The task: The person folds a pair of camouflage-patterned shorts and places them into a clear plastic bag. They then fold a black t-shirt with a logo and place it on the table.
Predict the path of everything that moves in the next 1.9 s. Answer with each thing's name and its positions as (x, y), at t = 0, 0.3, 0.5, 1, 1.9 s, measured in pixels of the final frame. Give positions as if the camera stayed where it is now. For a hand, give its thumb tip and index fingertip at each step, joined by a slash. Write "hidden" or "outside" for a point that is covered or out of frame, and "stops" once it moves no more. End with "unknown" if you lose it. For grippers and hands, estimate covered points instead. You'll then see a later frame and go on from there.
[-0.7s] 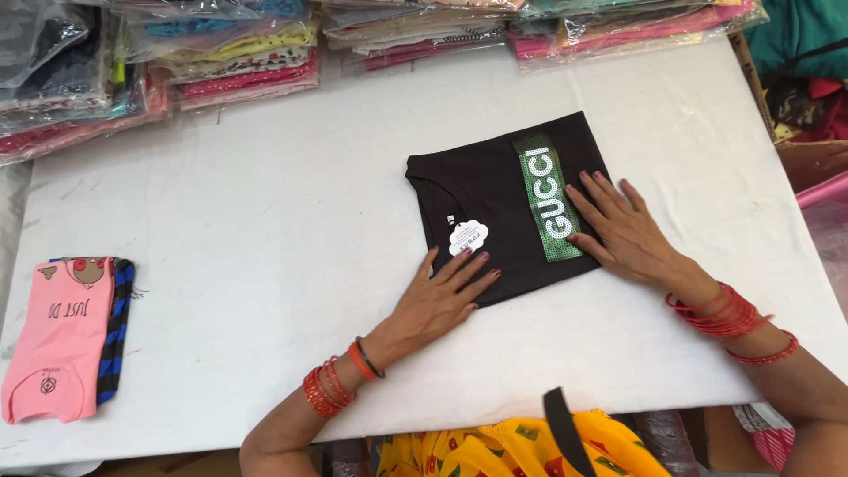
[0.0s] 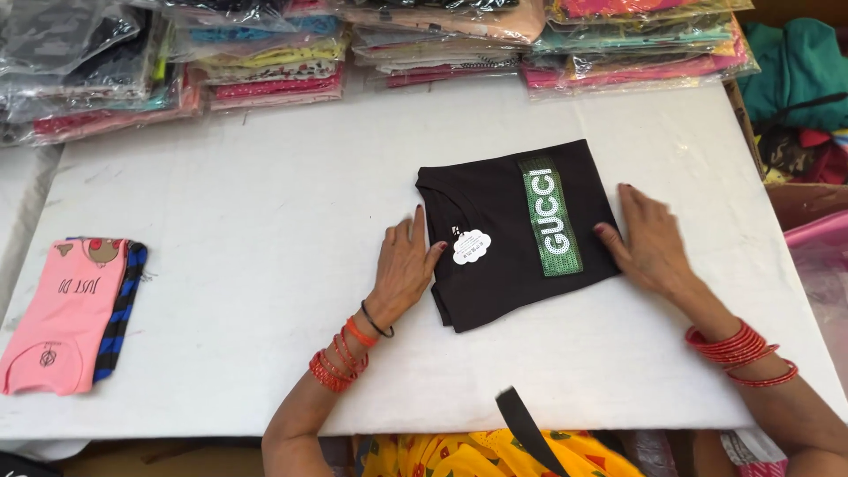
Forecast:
folded black Gucci t-shirt: (514, 232) (514, 232) (505, 231) (505, 228) (258, 255)
left hand: (444, 247)/(418, 210) (459, 283)/(419, 251) (467, 290)/(416, 265) (464, 277)/(425, 230) (184, 317)/(181, 268)
right hand: (593, 231)/(615, 190) (576, 224)/(603, 201) (572, 230)/(598, 203) (569, 230)/(586, 193) (297, 192)/(279, 152)

